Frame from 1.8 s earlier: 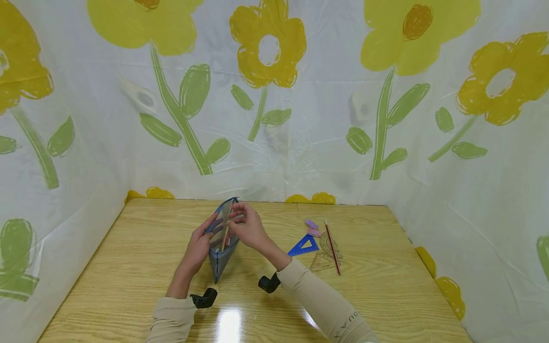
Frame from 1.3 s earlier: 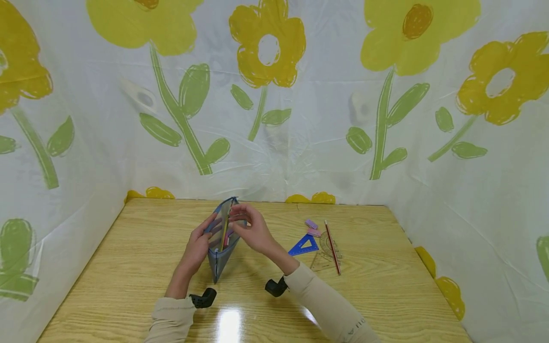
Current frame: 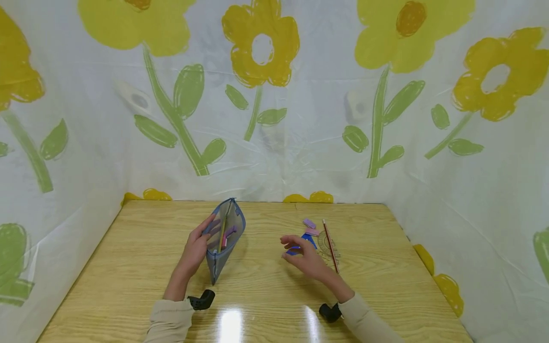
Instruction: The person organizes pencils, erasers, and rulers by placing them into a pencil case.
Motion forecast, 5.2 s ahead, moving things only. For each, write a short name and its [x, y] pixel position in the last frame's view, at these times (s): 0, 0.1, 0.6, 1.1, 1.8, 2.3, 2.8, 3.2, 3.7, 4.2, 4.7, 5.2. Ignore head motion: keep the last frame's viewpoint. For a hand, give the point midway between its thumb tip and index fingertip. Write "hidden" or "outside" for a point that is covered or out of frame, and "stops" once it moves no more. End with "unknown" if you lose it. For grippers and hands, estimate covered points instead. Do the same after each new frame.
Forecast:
pink eraser: [312, 232] [312, 232] [312, 232] [312, 232] [312, 231] [308, 232] [307, 232] [306, 231] [302, 230] [296, 230] [289, 230] [283, 230]
right hand: [280, 248] [284, 248] [302, 241] [311, 237] [314, 235] [307, 235] [307, 236] [304, 235] [301, 235] [294, 235] [287, 235] [280, 234]

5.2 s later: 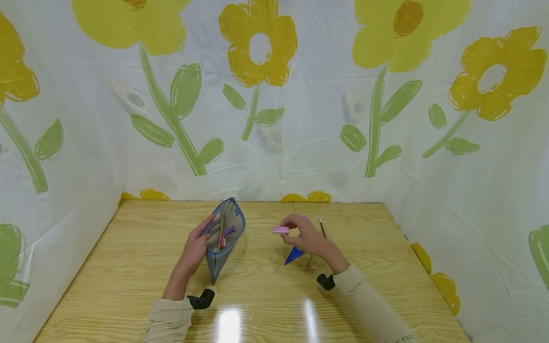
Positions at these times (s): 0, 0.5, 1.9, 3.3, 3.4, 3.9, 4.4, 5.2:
pink eraser: [280, 230] [271, 228] [249, 226] [230, 239] stops
right hand: [278, 234] [269, 232] [247, 229] [245, 231] [247, 231] [260, 237] [276, 244] [295, 242]

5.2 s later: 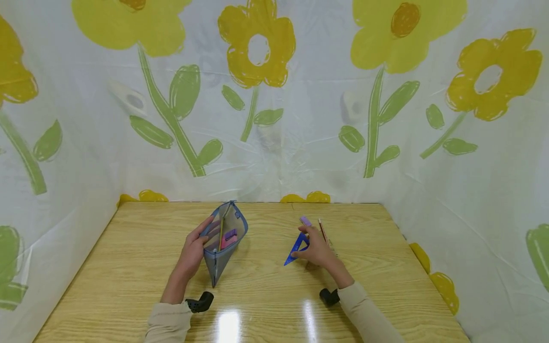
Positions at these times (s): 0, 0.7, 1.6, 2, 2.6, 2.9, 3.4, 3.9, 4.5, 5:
blue triangle ruler: [298, 248] [296, 248] [291, 252] [283, 250] [286, 245] [288, 243] [287, 243] [288, 248] [290, 249] [284, 250]
right hand: [294, 242] [294, 245] [291, 249] [291, 248] [290, 240] [296, 239] [290, 236] [290, 239] [285, 236] [282, 235]

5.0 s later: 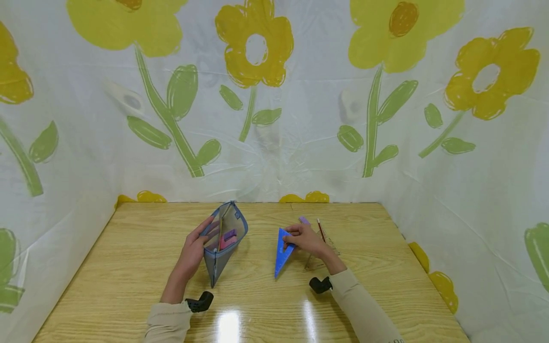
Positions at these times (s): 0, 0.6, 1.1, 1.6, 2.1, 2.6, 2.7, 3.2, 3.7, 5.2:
blue triangle ruler: [283, 251] [277, 242] [271, 236] [264, 232] [255, 224] [247, 212] [245, 212] [237, 220] [231, 230] [226, 234]
right hand: [281, 235] [276, 226] [269, 222] [261, 219] [253, 211] [246, 201] [244, 201] [235, 211] [234, 216] [267, 228]

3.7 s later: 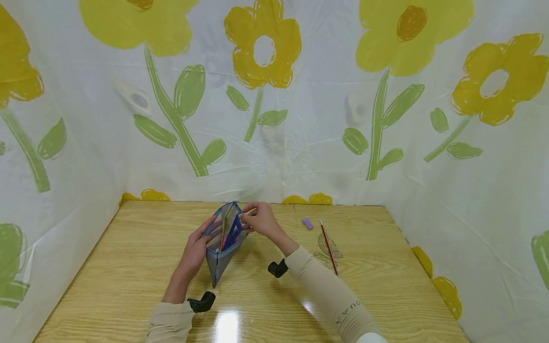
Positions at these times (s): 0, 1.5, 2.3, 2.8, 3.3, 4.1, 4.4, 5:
red pencil: [329, 248] [329, 248] [329, 248] [329, 248] [338, 250] [339, 249] [342, 250] [347, 247]
right hand: [238, 216] [270, 229] [308, 240] [326, 242] [330, 239] [325, 240] [326, 239] [330, 235]

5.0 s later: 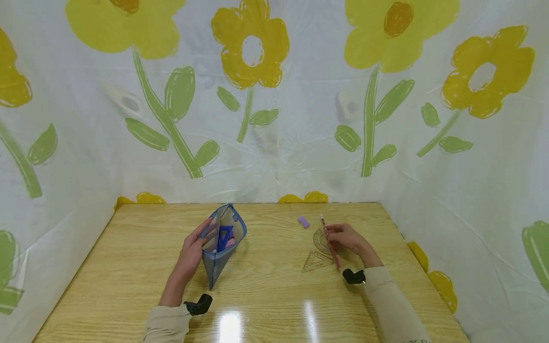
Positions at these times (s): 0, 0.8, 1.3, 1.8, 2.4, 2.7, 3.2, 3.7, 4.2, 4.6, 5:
red pencil: [329, 242] [323, 240] [317, 240] [313, 237] [295, 236] [285, 235] [273, 232] [259, 227] [247, 216] [235, 212] [225, 214]
right hand: [326, 233] [323, 229] [320, 228] [316, 225] [304, 225] [296, 225] [286, 221] [277, 215] [266, 207] [251, 201] [235, 206]

